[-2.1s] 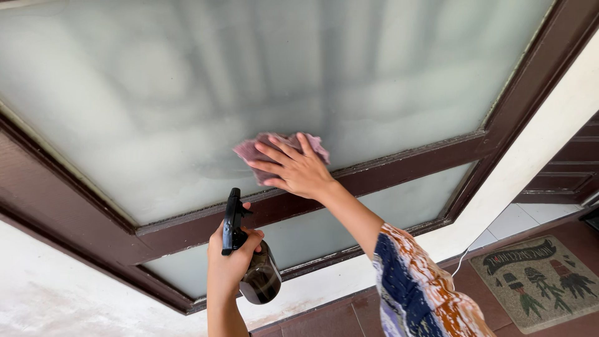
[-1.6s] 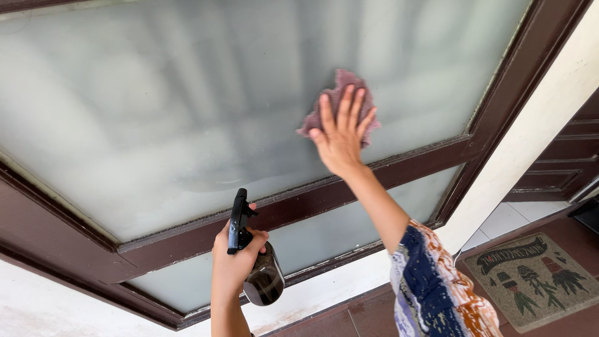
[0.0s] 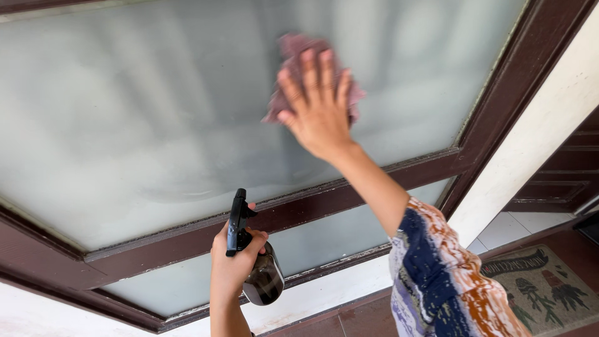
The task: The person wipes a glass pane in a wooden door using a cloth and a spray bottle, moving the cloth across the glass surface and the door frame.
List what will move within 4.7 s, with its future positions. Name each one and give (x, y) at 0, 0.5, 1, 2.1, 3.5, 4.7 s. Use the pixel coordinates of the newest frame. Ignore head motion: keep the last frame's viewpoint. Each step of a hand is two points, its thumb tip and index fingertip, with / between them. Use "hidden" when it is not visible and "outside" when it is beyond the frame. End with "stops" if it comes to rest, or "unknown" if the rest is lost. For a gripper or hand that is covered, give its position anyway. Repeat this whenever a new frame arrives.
pink cleaning cloth: (311, 82) (403, 119) (385, 119) (414, 110) (413, 68) (466, 16)
dark spray bottle: (256, 262) (283, 251) (304, 244) (362, 238) (388, 185) (435, 139)
left hand: (261, 235)/(253, 207) (288, 224)/(279, 198) (310, 220)/(298, 194) (369, 215)/(358, 186) (408, 166)/(400, 137) (466, 109)/(463, 88)
right hand: (279, 115)/(283, 72) (372, 139)/(378, 107) (356, 144)/(364, 109) (389, 132)/(403, 96) (392, 102)/(395, 58) (431, 73)/(433, 20)

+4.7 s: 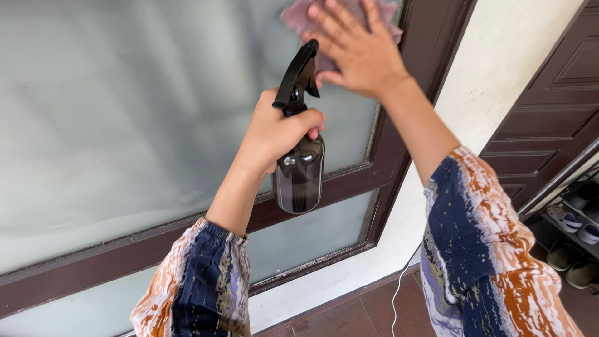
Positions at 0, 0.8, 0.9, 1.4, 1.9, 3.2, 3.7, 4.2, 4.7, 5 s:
pink cleaning cloth: (335, 23) (472, 0) (476, 1) (407, 103) (408, 78) outside outside outside outside outside
dark spray bottle: (299, 148) (363, 117) (372, 110) (358, 159) (343, 161) (262, 147) (249, 147) (209, 159) (201, 160) (196, 158)
left hand: (320, 117)/(322, 95) (399, 75)/(397, 67) (409, 68)/(407, 61) (388, 125)/(386, 123) (373, 129)/(372, 121) (286, 108)/(291, 75) (268, 108)/(273, 78) (223, 120)/(226, 90) (209, 117)/(213, 86) (201, 115)/(206, 87)
right hand: (315, 80)/(304, 27) outside/(417, 3) outside (371, 118)/(403, 89) (385, 98)/(413, 62) outside (248, 0)/outside unknown

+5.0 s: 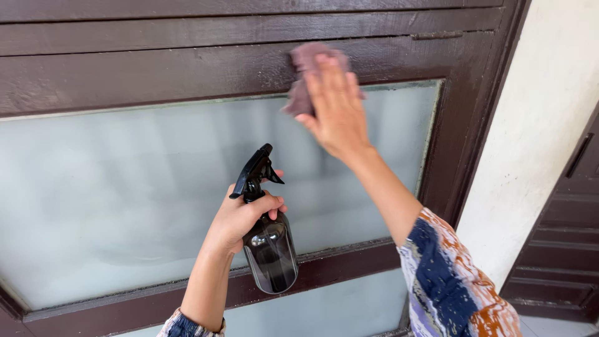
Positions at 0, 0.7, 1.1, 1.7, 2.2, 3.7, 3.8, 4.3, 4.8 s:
pink cleaning cloth: (318, 80) (317, 80) (219, 97) (211, 96) (248, 95) (131, 101) (92, 111) (126, 99) (79, 111)
dark spray bottle: (267, 234) (246, 238) (221, 248) (185, 265) (176, 272) (92, 298) (83, 303) (53, 311) outside
left hand: (278, 199)/(284, 177) (258, 202)/(263, 179) (233, 212)/(236, 187) (201, 229)/(206, 200) (192, 235)/(200, 206) (107, 256)/(121, 220) (96, 258)/(111, 222) (67, 266)/(83, 228) (3, 290)/(26, 250)
right hand: (297, 116)/(313, 69) (288, 114)/(305, 67) (209, 143)/(208, 91) (189, 140)/(202, 84) (217, 120)/(241, 71) (103, 144)/(108, 82) (77, 162)/(69, 98) (94, 142)/(104, 81) (72, 165)/(53, 103)

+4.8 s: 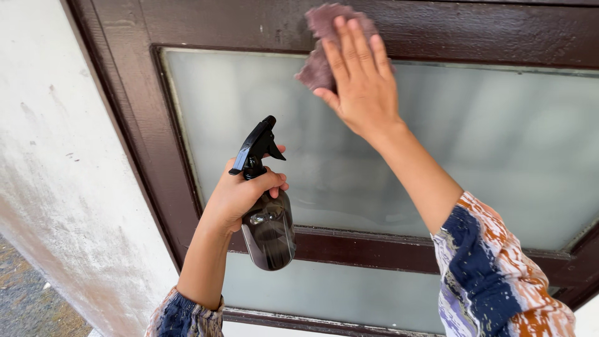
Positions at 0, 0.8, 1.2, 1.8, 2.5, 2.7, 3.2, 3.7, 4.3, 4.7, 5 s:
pink cleaning cloth: (337, 47) (311, 26) (233, 34) (203, 34) (132, 40) (139, 51) (84, 48) (96, 36) (130, 99) (145, 169) (169, 168)
dark spray bottle: (265, 210) (239, 184) (215, 191) (165, 200) (129, 194) (127, 195) (93, 189) (89, 194) (80, 208) (89, 226) (89, 234)
left hand: (280, 177)/(285, 152) (251, 149)/(253, 126) (227, 155)/(225, 131) (177, 166)/(180, 140) (137, 160)/(145, 135) (135, 160)/(143, 137) (101, 154)/(105, 132) (93, 159)/(99, 134) (87, 175)/(94, 151) (96, 195)/(105, 183) (97, 204)/(108, 181)
right hand: (311, 94)/(324, 36) (279, 67)/(298, 3) (219, 83)/(216, 23) (178, 72)/(182, 6) (132, 86)/(112, 27) (147, 95)/(117, 43) (92, 98)/(63, 43) (93, 80)/(80, 17) (133, 139)/(112, 91) (137, 201)/(116, 164) (172, 196)/(161, 165)

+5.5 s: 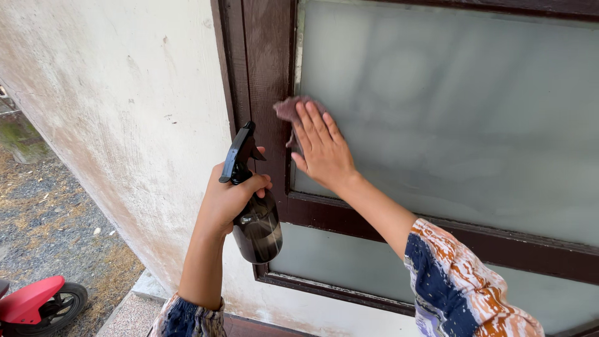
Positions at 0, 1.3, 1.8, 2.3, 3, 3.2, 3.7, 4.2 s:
pink cleaning cloth: (302, 122) (339, 168) (305, 139) (428, 105) (424, 85) (342, 98) (372, 98) (332, 175)
dark spray bottle: (253, 208) (296, 243) (278, 234) (294, 226) (299, 200) (279, 200) (264, 229) (262, 244)
left hand: (264, 177)/(264, 151) (307, 213)/(300, 188) (290, 208)/(286, 184) (305, 204)/(304, 178) (310, 176)/(313, 152) (290, 174)/(293, 148) (279, 201)/(280, 178) (276, 219)/(277, 200)
right hand: (292, 154)/(298, 115) (333, 183)/(331, 155) (298, 163)/(300, 130) (388, 124)/(426, 88) (383, 102)/(424, 62) (323, 127)/(336, 88) (343, 122)/(364, 84) (327, 184)/(322, 161)

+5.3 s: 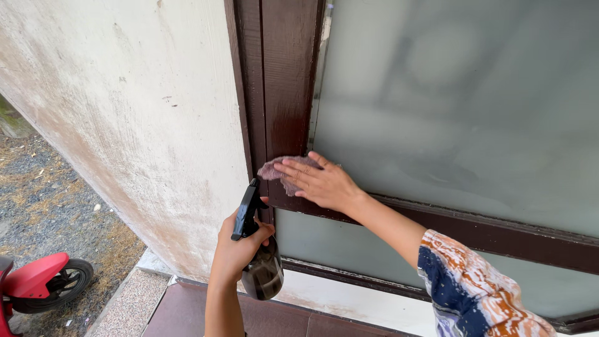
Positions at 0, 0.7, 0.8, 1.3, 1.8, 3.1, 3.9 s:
pink cleaning cloth: (290, 173) (281, 143) (285, 109) (278, 163) (289, 181) (399, 198) (357, 197)
dark spray bottle: (257, 253) (264, 251) (264, 252) (258, 255) (266, 256) (305, 249) (302, 254)
left hand: (271, 228)/(268, 201) (277, 227)/(275, 199) (277, 228)/(276, 198) (272, 230)/(269, 202) (280, 231)/(276, 202) (322, 232)/(321, 206) (317, 233)/(315, 206)
right hand: (293, 187)/(280, 162) (278, 163)/(263, 129) (279, 141)/(269, 104) (274, 189)/(265, 156) (290, 203)/(278, 177) (376, 204)/(400, 181) (342, 209)/(353, 183)

